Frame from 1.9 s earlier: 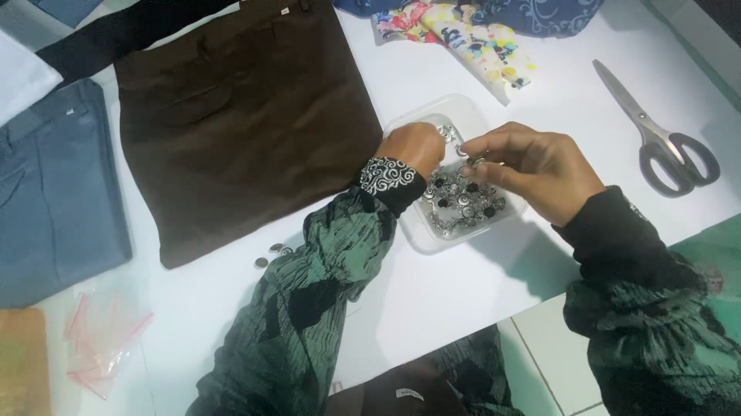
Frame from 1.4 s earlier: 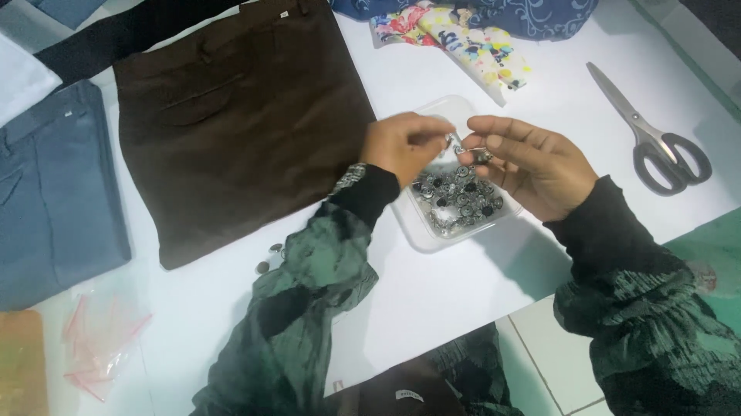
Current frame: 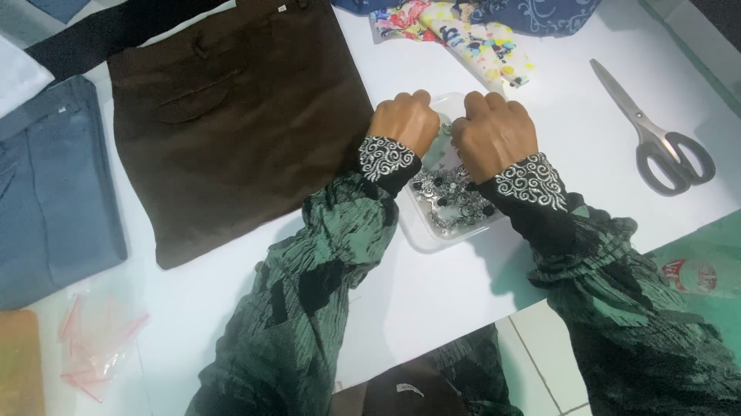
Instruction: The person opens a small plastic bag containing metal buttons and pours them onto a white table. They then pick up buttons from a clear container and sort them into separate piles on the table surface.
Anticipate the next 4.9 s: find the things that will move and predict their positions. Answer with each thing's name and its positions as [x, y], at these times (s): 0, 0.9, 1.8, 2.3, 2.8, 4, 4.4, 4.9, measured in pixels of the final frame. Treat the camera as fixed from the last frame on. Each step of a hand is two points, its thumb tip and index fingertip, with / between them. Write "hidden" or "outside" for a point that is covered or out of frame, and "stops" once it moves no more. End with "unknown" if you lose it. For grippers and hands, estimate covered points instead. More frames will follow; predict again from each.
left hand: [416, 120]/[417, 128] [252, 241]/[262, 239] [258, 234]/[267, 220] [391, 117]/[397, 134] [406, 128]/[401, 147] [294, 241]/[291, 236] [285, 273]/[282, 273] [289, 264]/[285, 247]
right hand: [462, 134]/[465, 133] [289, 241]/[270, 245] [399, 149]/[390, 145] [444, 119]/[449, 129] [487, 99]/[488, 101] [460, 147]/[468, 143] [406, 184]/[400, 183] [366, 218]/[364, 210]

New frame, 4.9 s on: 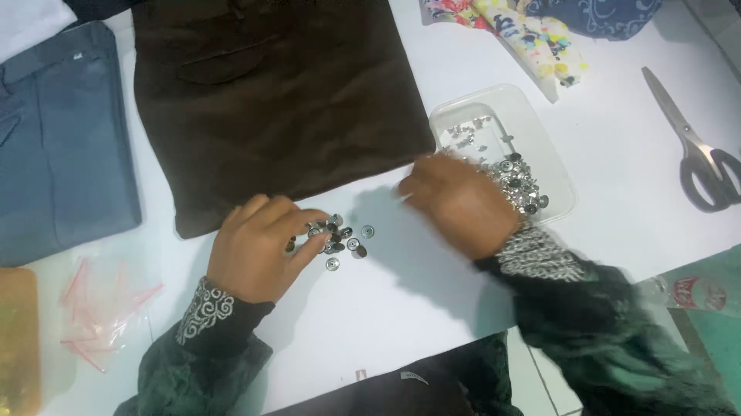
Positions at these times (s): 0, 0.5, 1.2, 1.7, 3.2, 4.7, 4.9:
left hand: [323, 239]/[320, 220] [479, 173]/[478, 164] [463, 173]/[471, 178] [516, 154]/[513, 158] [397, 212]/[392, 201] [352, 213]/[352, 210] [349, 227]/[350, 222]
right hand: [404, 198]/[402, 190] [505, 164]/[511, 160] [571, 126]/[569, 129] [579, 120]/[566, 118] [483, 164]/[484, 158] [431, 191]/[427, 183] [375, 222]/[370, 216]

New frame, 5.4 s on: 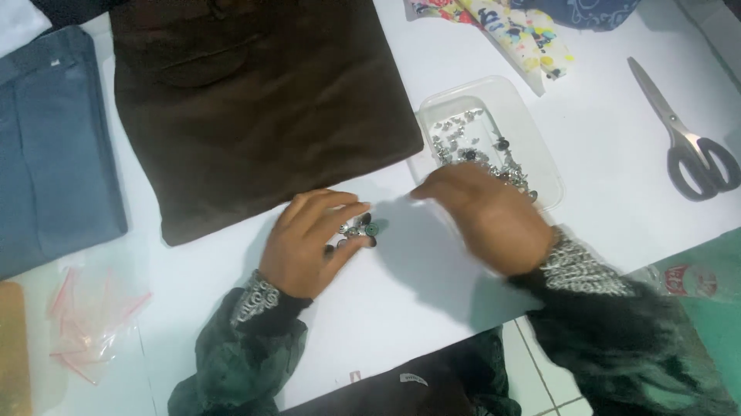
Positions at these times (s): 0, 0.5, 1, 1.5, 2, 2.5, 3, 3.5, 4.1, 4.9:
left hand: [370, 238]/[369, 205] [482, 267]/[492, 232] [476, 263]/[488, 230] [459, 168]/[459, 177] [344, 179]/[346, 170] [329, 303]/[297, 205] [315, 289]/[280, 202] [314, 285]/[287, 207] stops
right hand: [435, 198]/[413, 195] [503, 202]/[480, 220] [511, 137]/[496, 130] [486, 124]/[489, 126] [503, 183]/[499, 179] [321, 290]/[309, 218] [322, 218]/[302, 212] [328, 231]/[317, 222] [337, 228]/[331, 215] [320, 247]/[312, 237]

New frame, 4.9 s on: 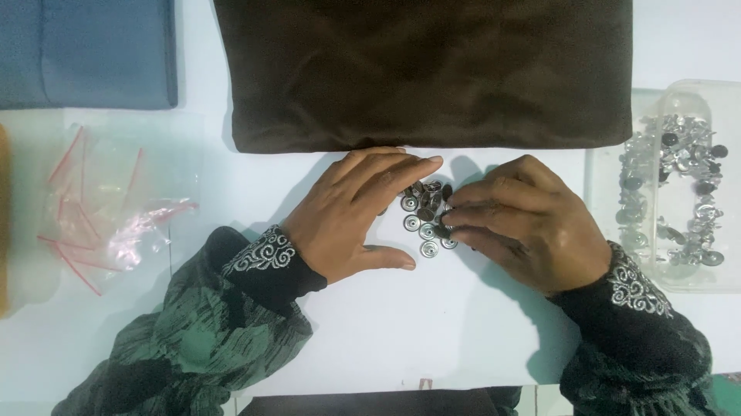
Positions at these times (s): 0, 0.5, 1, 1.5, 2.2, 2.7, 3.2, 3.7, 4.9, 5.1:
round metal button: hidden hidden hidden hidden hidden [467, 192] [375, 198] stops
left hand: [416, 270]/[431, 165] [413, 269]/[432, 166] [412, 270]/[431, 165] [411, 270]/[433, 173] [414, 270]/[431, 173] [413, 269]/[431, 174] [413, 270]/[433, 173] [415, 271]/[434, 174] [389, 221]/[417, 176] [387, 214]/[412, 180]
right hand: [455, 236]/[447, 219] [449, 224]/[452, 199] [472, 193]/[479, 180] [451, 196]/[463, 193] [442, 195]/[447, 185] [478, 184]/[477, 169] [483, 275]/[472, 240] [458, 252]/[460, 239] [399, 234]/[400, 210] [397, 238]/[404, 223]

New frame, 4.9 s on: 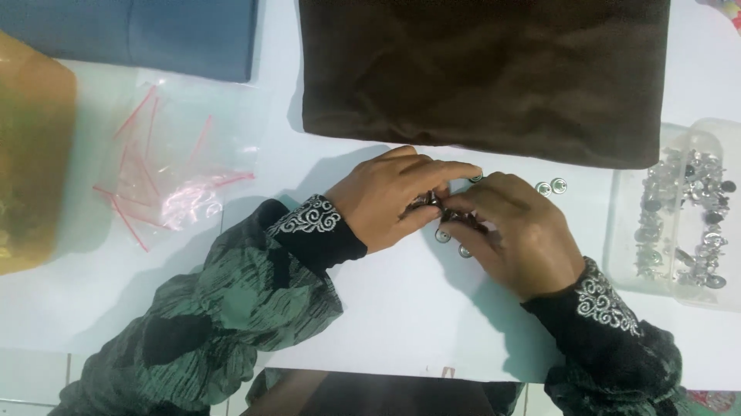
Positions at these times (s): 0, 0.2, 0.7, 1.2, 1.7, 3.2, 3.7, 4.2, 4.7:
round metal button: [475, 177] [475, 177] [475, 177] [475, 177] [475, 177] [475, 177] [449, 171] [453, 160] [453, 160]
left hand: [437, 211]/[475, 170] [438, 204]/[470, 173] [437, 177]/[445, 178] [436, 200]/[443, 194] [421, 171]/[428, 157] [412, 208]/[409, 200] [412, 206]/[412, 175] [412, 205]/[414, 163] [413, 208]/[414, 165]
right hand: [448, 222]/[452, 200] [446, 226]/[454, 213] [472, 200]/[494, 200] [478, 201]/[482, 165] [469, 187]/[465, 157] [433, 208]/[430, 196] [468, 175]/[457, 159] [455, 168]/[447, 160] [434, 180]/[436, 171]

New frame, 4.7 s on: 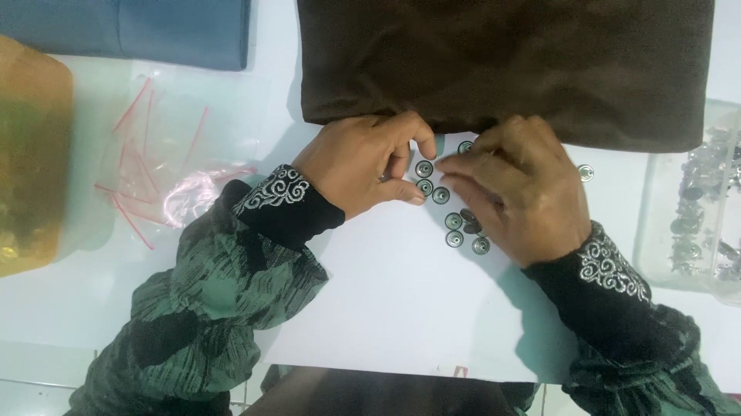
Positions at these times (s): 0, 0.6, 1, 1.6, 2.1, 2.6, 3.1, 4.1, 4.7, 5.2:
left hand: [422, 202]/[423, 157] [423, 199]/[424, 156] [425, 193]/[425, 156] [427, 193]/[428, 158] [437, 215]/[434, 200] [455, 253]/[448, 243] [452, 245]/[460, 233] [460, 218]/[462, 214] stops
right hand: [445, 173]/[447, 164] [465, 232]/[477, 211] [452, 222]/[461, 196] [447, 183]/[457, 179] [490, 208]/[484, 192] [484, 253]/[474, 245] [625, 168]/[608, 155] [568, 227]/[566, 175] [541, 196]/[545, 188] [524, 236]/[517, 222]

